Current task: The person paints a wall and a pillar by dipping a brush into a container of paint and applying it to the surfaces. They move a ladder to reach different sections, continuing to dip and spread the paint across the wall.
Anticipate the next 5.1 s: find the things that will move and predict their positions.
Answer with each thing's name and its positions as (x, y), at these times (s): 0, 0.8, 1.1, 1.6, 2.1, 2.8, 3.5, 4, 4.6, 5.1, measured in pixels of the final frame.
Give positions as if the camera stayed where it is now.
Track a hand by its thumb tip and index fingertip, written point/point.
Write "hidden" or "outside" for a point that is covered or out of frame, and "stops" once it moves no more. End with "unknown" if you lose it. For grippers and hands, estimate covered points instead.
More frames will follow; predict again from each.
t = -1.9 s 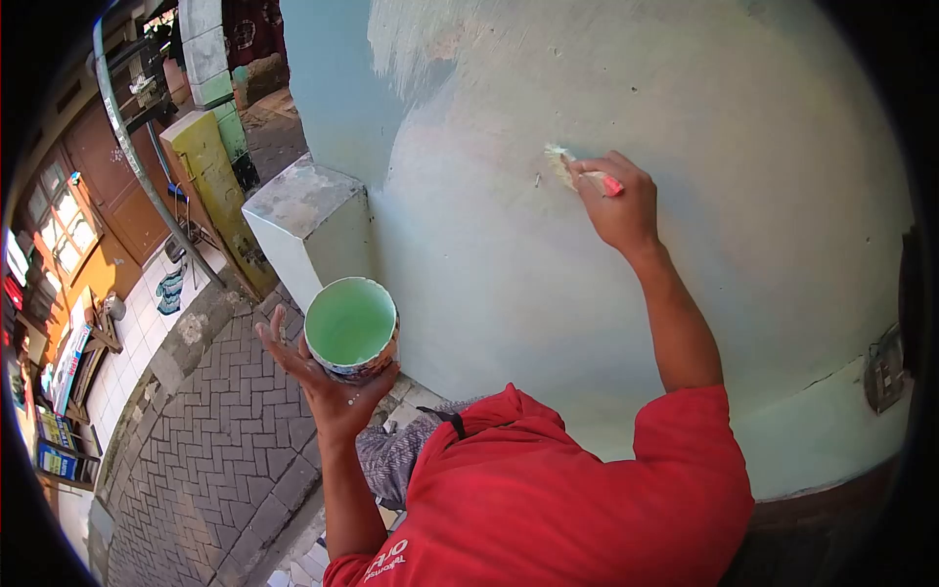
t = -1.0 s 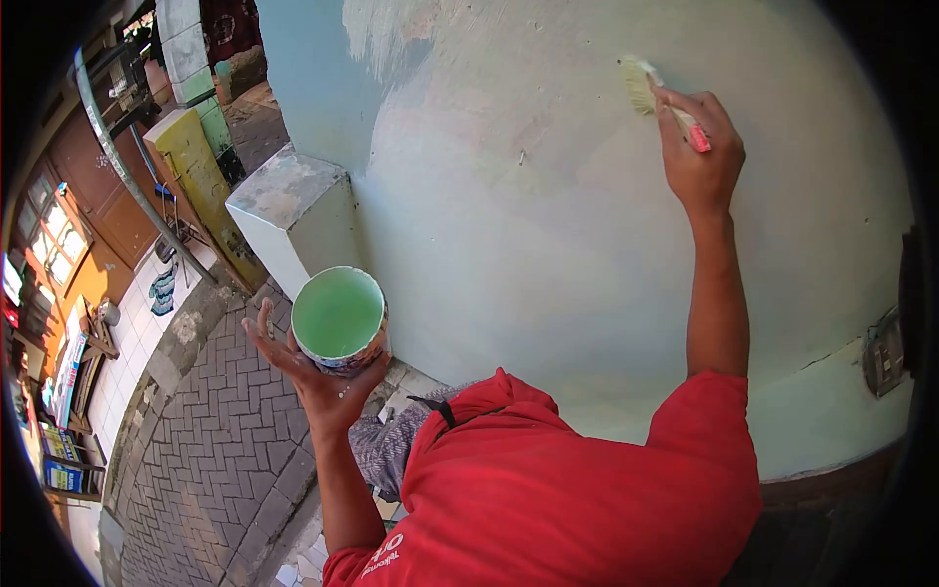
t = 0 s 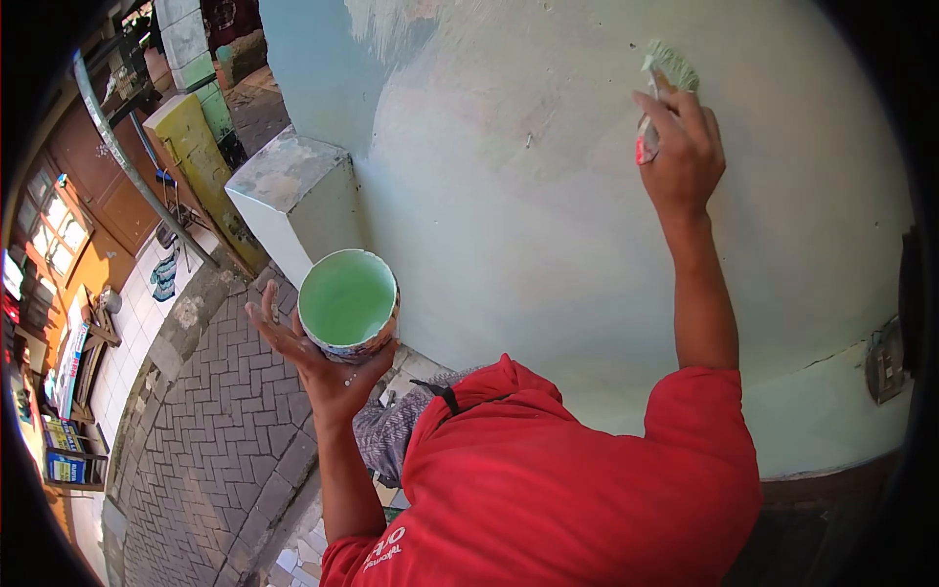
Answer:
small tub of green paint: (349, 304) (368, 310) (358, 302) (359, 308) (337, 305) (327, 302) (329, 298) (350, 297) (369, 296) (384, 296)
paintbrush with red-tipped handle: (657, 97) (418, 264) (392, 265) (389, 220) (372, 291) (350, 292) (345, 286) (371, 282) (392, 284) (413, 284)
left hand: (391, 345)/(249, 307) (411, 346)/(271, 320) (398, 335)/(274, 315) (409, 341)/(270, 302) (390, 335)/(245, 316) (380, 336)/(228, 322) (384, 334)/(222, 321) (404, 336)/(240, 314) (419, 331)/(262, 305) (436, 328)/(275, 294)
right hand: (654, 116)/(641, 95) (427, 255)/(411, 253) (398, 253)/(385, 261) (455, 184)/(409, 201) (414, 204)/(387, 236) (420, 207)/(397, 238) unknown

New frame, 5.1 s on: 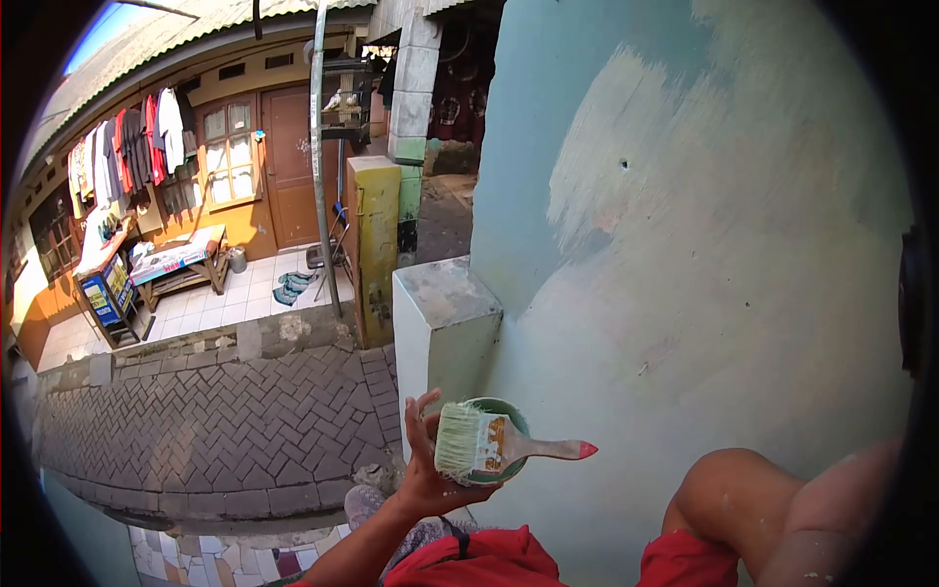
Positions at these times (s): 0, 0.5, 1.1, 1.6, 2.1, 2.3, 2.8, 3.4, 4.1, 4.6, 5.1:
small tub of green paint: (484, 440) (492, 448) (488, 448) (485, 446) (467, 438) (463, 437) (453, 433) (444, 427) (444, 428) (446, 435) (432, 425)
paintbrush with red-tipped handle: (509, 443) (517, 449) (512, 448) (557, 422) (697, 150) (620, 182) (595, 193) (528, 276) (540, 302) (719, 17) (675, 133)
left hand: (504, 481)/(416, 394) (505, 493)/(419, 405) (502, 494)/(412, 398) (498, 488)/(420, 393) (484, 481)/(405, 393) (480, 481)/(404, 393) (475, 476)/(394, 390) (467, 469)/(385, 385) (466, 472)/(386, 386) (462, 479)/(387, 393) (448, 469)/(371, 384)

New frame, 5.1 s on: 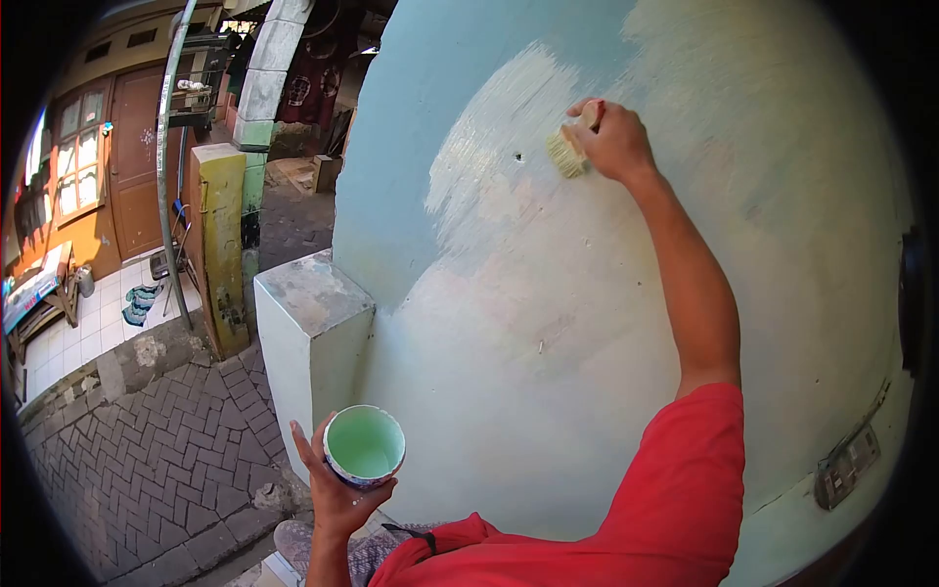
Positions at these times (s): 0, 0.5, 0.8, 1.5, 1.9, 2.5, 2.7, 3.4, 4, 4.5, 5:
small tub of green paint: (364, 446) (368, 447) (372, 448) (390, 445) (392, 445) (409, 452) (414, 454) (420, 447) (434, 459) (448, 464) (455, 467)
paintbrush with red-tipped handle: (578, 138) (564, 216) (615, 193) (501, 319) (720, 185) (492, 375) (497, 392) (502, 425) (478, 475) stops
left hand: (392, 483)/(290, 421) (393, 485)/(296, 422) (398, 488)/(299, 422) (414, 484)/(312, 415) (417, 483)/(313, 416) (428, 487)/(347, 423) (433, 487)/(355, 427) (440, 474)/(360, 440) (454, 475)/(398, 473) (462, 477)/(423, 488) (469, 480)/(433, 500)
right hand: (576, 124)/(578, 116) (557, 230)/(555, 231) (615, 180)/(617, 170) (513, 317)/(512, 317) (708, 194)/(704, 180) (511, 369)/(508, 366) (528, 381)/(519, 383) (553, 415)/(538, 423) (469, 482)/(492, 466) stops

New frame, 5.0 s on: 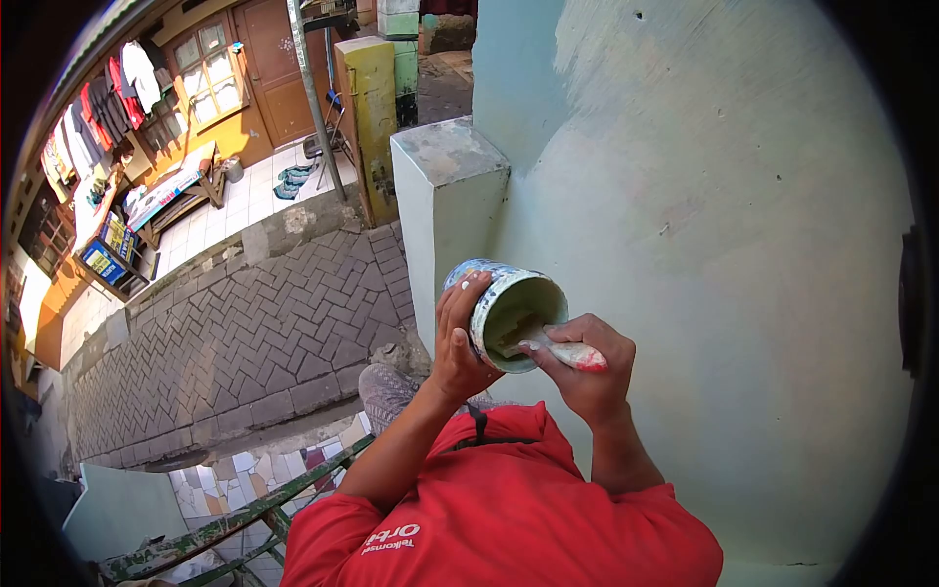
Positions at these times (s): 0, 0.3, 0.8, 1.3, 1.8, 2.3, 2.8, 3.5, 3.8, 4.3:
small tub of green paint: (512, 316) (513, 315) (511, 308) (509, 308) (508, 311) (487, 293) (486, 284) (454, 276) (421, 276) (384, 281)
paintbrush with red-tipped handle: (540, 342) (544, 343) (542, 335) (536, 331) (540, 314) (525, 302) (547, 282) (604, 141) outside outside
left hand: (534, 346)/(456, 330) (535, 346)/(455, 329) (523, 343)/(465, 283) (510, 345)/(472, 276) (510, 346)/(472, 275) (497, 333)/(444, 257) (502, 324)/(433, 242) (476, 319)/(397, 246) (449, 316)/(359, 253) (413, 323)/(322, 262)
right hand: (529, 349)/(556, 339) (532, 350)/(560, 340) (534, 341)/(557, 333) (527, 329)/(547, 328) (559, 299)/(546, 304) (540, 309)/(560, 299) (595, 269)/(587, 287) (649, 157)/(636, 162) unknown

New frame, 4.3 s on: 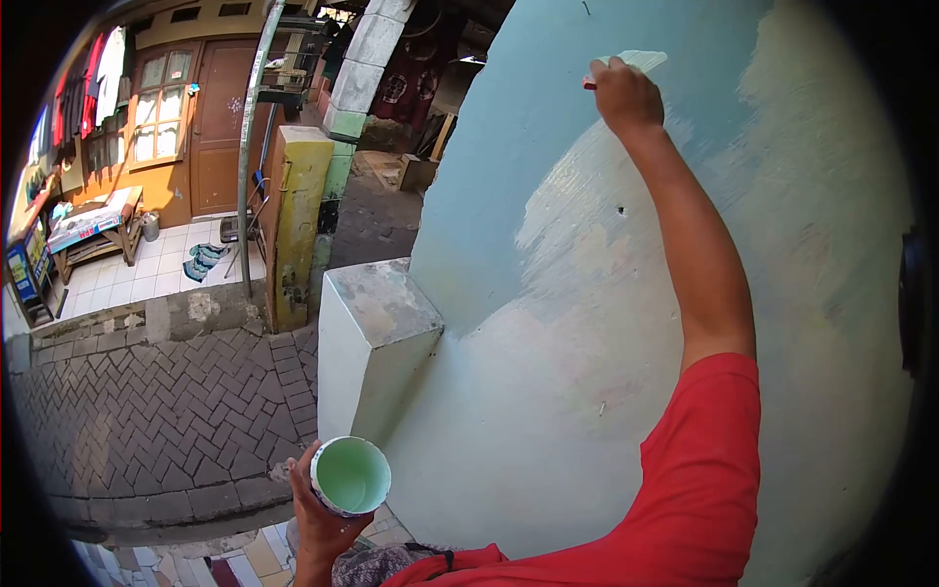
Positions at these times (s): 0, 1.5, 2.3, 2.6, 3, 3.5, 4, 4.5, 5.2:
small tub of green paint: (349, 475) (304, 468) (299, 465) (308, 467) (301, 462) (316, 471) (307, 471) (303, 479) (289, 502)
paintbrush with red-tipped handle: (602, 76) (689, 42) (593, 125) (609, 118) (455, 263) (382, 310) (428, 282) (428, 298) (452, 359)
left hand: (376, 509)/(287, 457) (335, 497)/(242, 451) (332, 494)/(232, 447) (339, 497)/(239, 449) (339, 492)/(233, 447) (348, 501)/(251, 454) (340, 499)/(243, 455) (342, 506)/(235, 471) (340, 527)/(208, 512)
right hand: (587, 78)/(597, 77) (670, 26)/(687, 29) (588, 108)/(607, 110) (589, 119)/(592, 120) (455, 264)/(461, 263) (377, 310)/(381, 305) (421, 286)/(431, 288) (418, 303)/(423, 304) (475, 360)/(467, 357)

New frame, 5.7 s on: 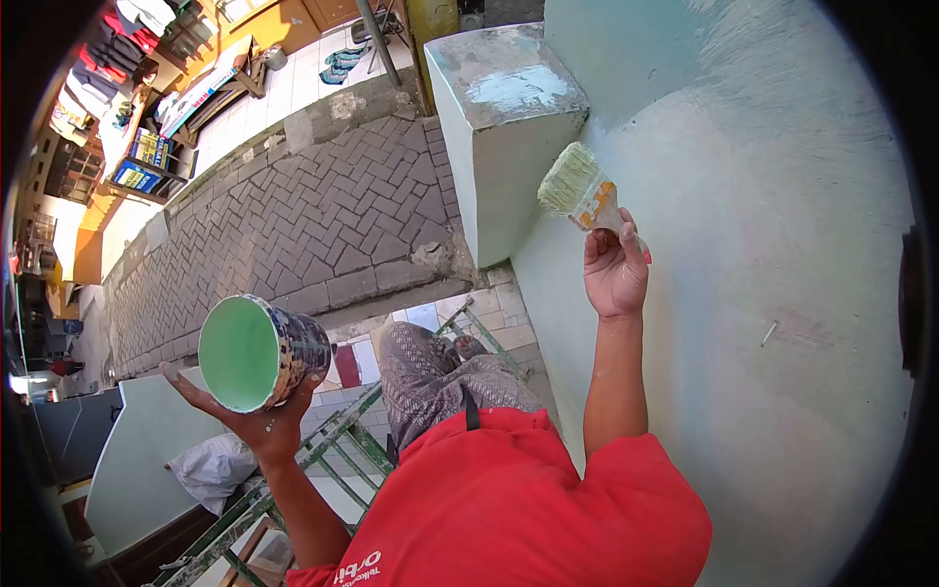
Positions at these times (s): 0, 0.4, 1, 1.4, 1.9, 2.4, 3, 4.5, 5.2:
small tub of green paint: (261, 354) (246, 384) (255, 377) (213, 390) (180, 383) (197, 367) (203, 362) (205, 310) (190, 306)
paintbrush with red-tipped handle: (596, 205) (609, 189) (629, 176) (526, 116) (238, 109) outside outside hidden hidden
left hand: (316, 382)/(175, 370) (289, 405)/(162, 389) (297, 402)/(180, 377) (268, 405)/(153, 398) (228, 393)/(134, 410) (243, 382)/(149, 393) (240, 371)/(157, 391) (244, 328)/(153, 322) (226, 320)/(146, 328)
right hand: (631, 226)/(620, 210) (647, 215)/(634, 198) (670, 207)/(657, 185) (574, 133)/(561, 116) (255, 97)/(256, 94) outside unknown

